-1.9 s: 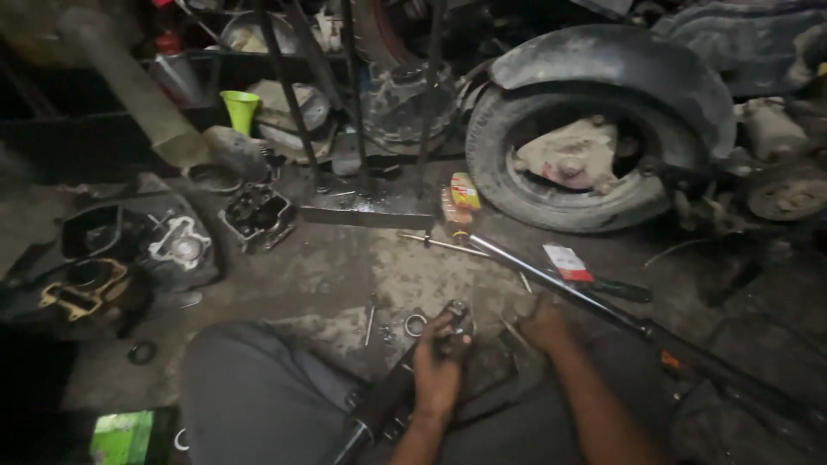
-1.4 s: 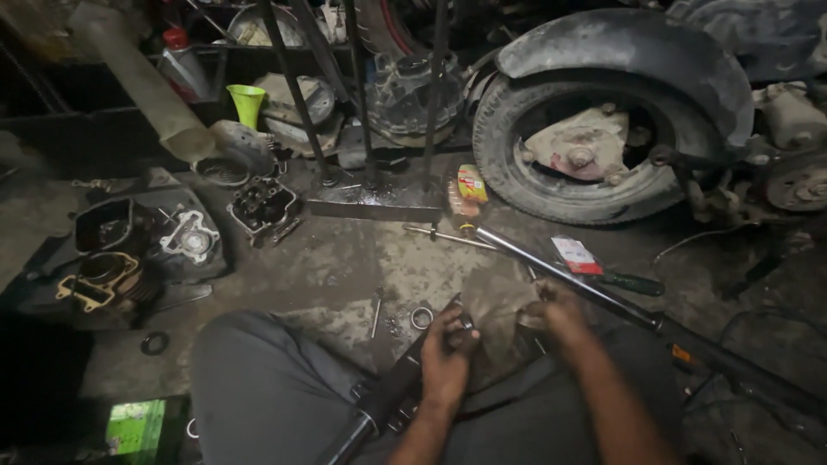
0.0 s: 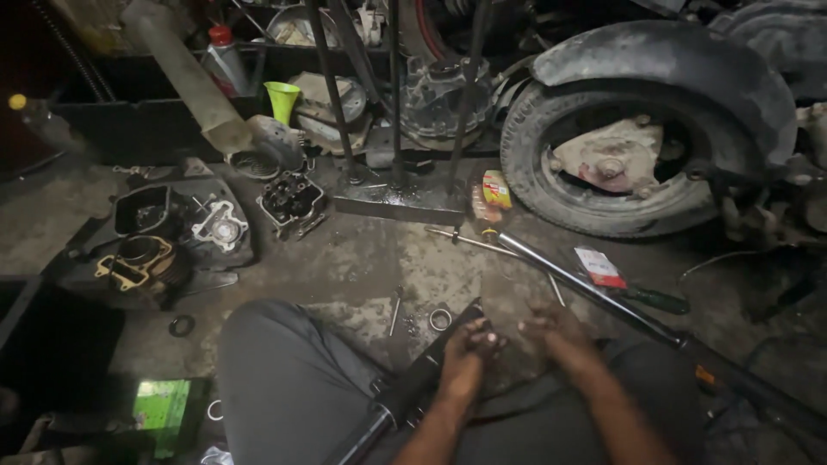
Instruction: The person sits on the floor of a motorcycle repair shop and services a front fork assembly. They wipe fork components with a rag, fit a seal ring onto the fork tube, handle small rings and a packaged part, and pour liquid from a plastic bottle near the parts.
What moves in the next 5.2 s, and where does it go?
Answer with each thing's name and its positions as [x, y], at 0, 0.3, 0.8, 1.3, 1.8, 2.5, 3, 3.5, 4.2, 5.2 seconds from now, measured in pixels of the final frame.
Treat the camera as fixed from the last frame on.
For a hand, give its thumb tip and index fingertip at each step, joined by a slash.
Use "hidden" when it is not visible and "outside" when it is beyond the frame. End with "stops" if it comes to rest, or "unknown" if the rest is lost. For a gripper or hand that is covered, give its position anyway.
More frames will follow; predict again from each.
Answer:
small dark metal ring: [485, 336] [484, 330] [488, 321] [489, 317] [491, 321] [472, 310] [483, 309] [490, 309] [491, 321] [488, 327]
dirty brown rag: [527, 331] [532, 324] [526, 325] [515, 323] [512, 331] [518, 321] [537, 296] [546, 301] [517, 315] [511, 330]
left hand: [493, 337]/[490, 321] [488, 331]/[485, 316] [481, 317]/[481, 307] [493, 321]/[496, 311] [496, 331]/[496, 307] [475, 320]/[468, 292] [475, 312]/[486, 298] [493, 325]/[486, 290] [498, 327]/[495, 302] [495, 340]/[489, 309]
right hand: [524, 321]/[529, 302] [539, 329]/[537, 326] [525, 332]/[526, 315] [517, 333]/[511, 323] [515, 329]/[511, 319] [534, 309]/[526, 300] [524, 314]/[541, 284] [546, 301]/[568, 276] [509, 323]/[521, 291] [502, 329]/[540, 294]

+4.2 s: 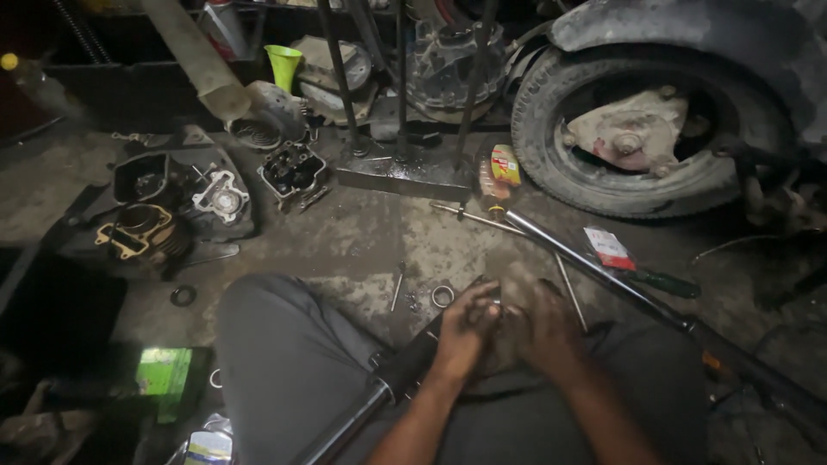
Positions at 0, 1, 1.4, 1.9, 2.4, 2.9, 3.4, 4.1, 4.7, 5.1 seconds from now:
small dark metal ring: [494, 304] [490, 309] [484, 311] [487, 322] [494, 318] [486, 317] [488, 312] [490, 311] [485, 302] [485, 296]
dirty brown rag: [521, 297] [513, 312] [509, 316] [511, 324] [517, 312] [511, 314] [515, 311] [514, 311] [523, 299] [542, 274]
left hand: [500, 309]/[498, 284] [497, 322]/[491, 291] [476, 320]/[482, 297] [497, 339]/[484, 317] [482, 336]/[493, 299] [487, 329]/[483, 305] [503, 329]/[485, 293] [501, 335]/[489, 294] [497, 321]/[493, 284] [476, 293]/[486, 277]
right hand: [512, 306]/[525, 273] [503, 312]/[544, 276] [503, 317]/[526, 274] [504, 322]/[535, 288] [507, 318]/[542, 276] [503, 320]/[536, 280] [504, 311]/[543, 272] [508, 313]/[537, 269] [529, 294]/[541, 263] [527, 298]/[573, 246]

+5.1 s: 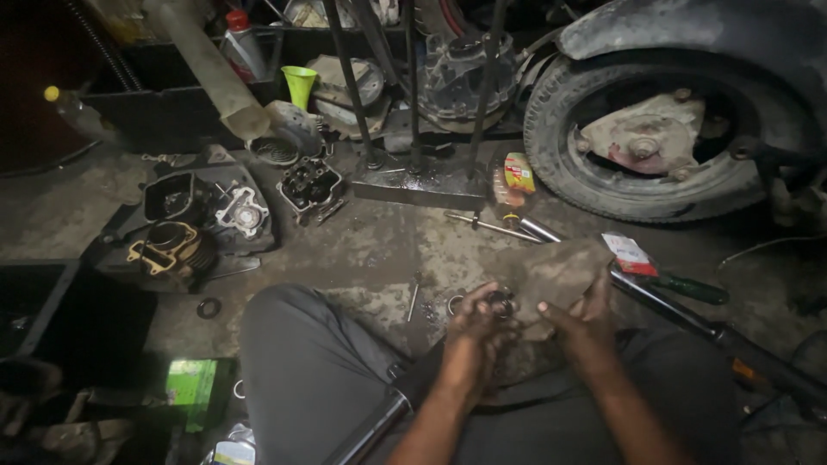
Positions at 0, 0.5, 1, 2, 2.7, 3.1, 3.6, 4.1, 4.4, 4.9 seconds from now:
dirty brown rag: [558, 282] [554, 280] [535, 293] [520, 296] [514, 311] [516, 311] [531, 344] [542, 301] [551, 288] [535, 300]
left hand: [490, 302]/[500, 286] [497, 305]/[507, 298] [494, 303]/[502, 308] [489, 303]/[497, 313] [499, 309]/[495, 315] [502, 321]/[487, 303] [505, 356]/[513, 311] [504, 309]/[493, 288] [484, 299]/[486, 280] [490, 299]/[504, 313]
right hand: [543, 306]/[589, 252] [533, 307]/[582, 258] [523, 323]/[543, 270] [517, 328]/[532, 276] [513, 329]/[522, 284] [508, 331]/[525, 267] [537, 318]/[525, 293] [542, 312]/[566, 250] [574, 290]/[610, 241] [527, 307]/[538, 260]

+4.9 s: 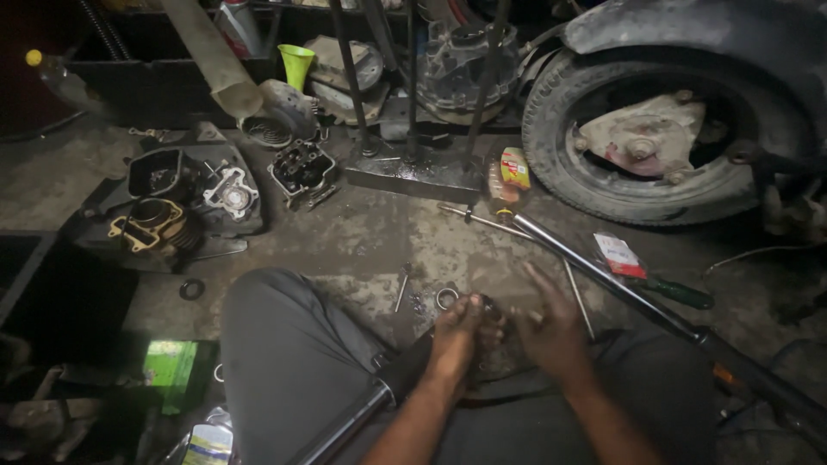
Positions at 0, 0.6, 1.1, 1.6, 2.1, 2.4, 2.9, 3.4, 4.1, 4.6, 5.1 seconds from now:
small dark metal ring: [487, 307] [494, 318] [485, 299] [489, 313] [485, 325] [496, 324] [476, 314] [479, 305] [489, 316] [485, 318] [483, 323]
dirty brown rag: [522, 300] [512, 305] [531, 295] [504, 305] [502, 311] [507, 301] [523, 307] [519, 298] [509, 303] [507, 316] [499, 307]
left hand: [477, 297]/[491, 310] [486, 307]/[488, 308] [469, 293]/[478, 299] [488, 310]/[491, 289] [489, 328]/[479, 305] [487, 341]/[493, 304] [480, 316]/[473, 300] [467, 298]/[485, 310] [481, 303]/[490, 317] [469, 295]/[492, 329] [482, 297]/[482, 304]
right hand: [514, 306]/[528, 260] [505, 322]/[510, 266] [521, 309]/[551, 255] [505, 308]/[504, 271] [507, 316]/[505, 268] [504, 319]/[507, 274] [528, 304]/[534, 274] [515, 308]/[530, 265] [503, 314]/[511, 273] [493, 338]/[504, 276] [505, 330]/[508, 271]

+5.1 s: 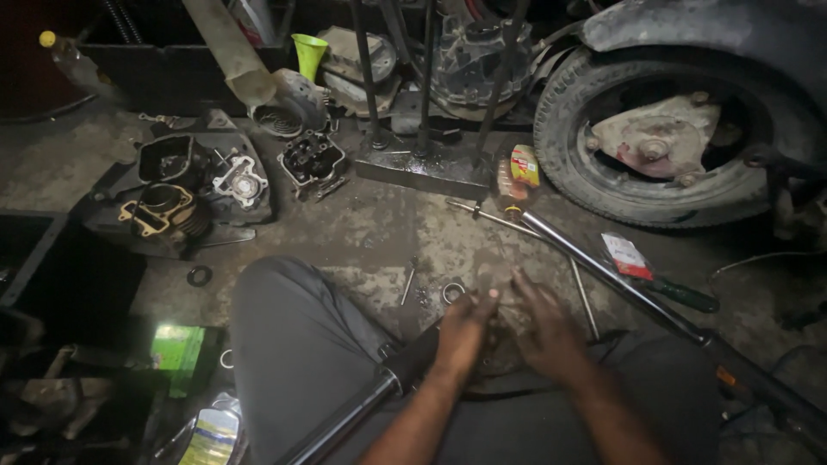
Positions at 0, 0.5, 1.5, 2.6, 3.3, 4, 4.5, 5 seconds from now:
small dark metal ring: [491, 318] [494, 321] [505, 308] [491, 309] [496, 294] [498, 296] stops
dirty brown rag: [508, 302] [511, 303] [557, 315] [501, 287] [525, 303] [492, 351] stops
left hand: [492, 292]/[490, 299] [495, 302]/[497, 311] [515, 329]/[506, 298] [494, 308]/[493, 300] [502, 313]/[495, 276] [484, 298]/[490, 277] [490, 301]/[490, 279] [500, 316]/[498, 285]
right hand: [513, 325]/[518, 266] [503, 318]/[522, 262] [562, 299]/[567, 266] [509, 315]/[518, 267] [538, 314]/[542, 284] [510, 325]/[496, 301] [503, 323]/[493, 294] [509, 318]/[494, 298]

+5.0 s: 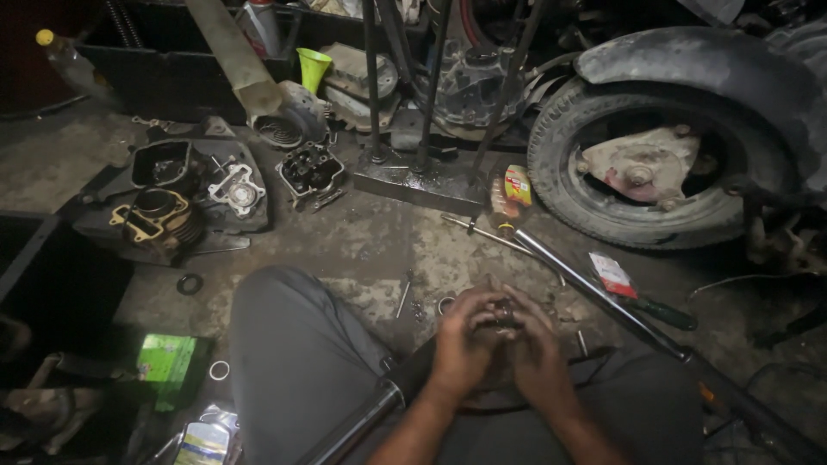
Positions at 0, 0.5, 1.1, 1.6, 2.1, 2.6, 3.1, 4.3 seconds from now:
small dark metal ring: [504, 314] [513, 317] [508, 316] [512, 320] [515, 378] outside outside outside
left hand: [505, 328]/[504, 297] [510, 337]/[516, 302] [504, 327]/[500, 309] [498, 327]/[497, 316] [502, 434]/[497, 412] outside/[518, 444] outside/[537, 464] outside
right hand: [513, 330]/[499, 310] [528, 330]/[522, 313] [526, 326]/[514, 323] [528, 324]/[517, 318] outside outside outside unknown

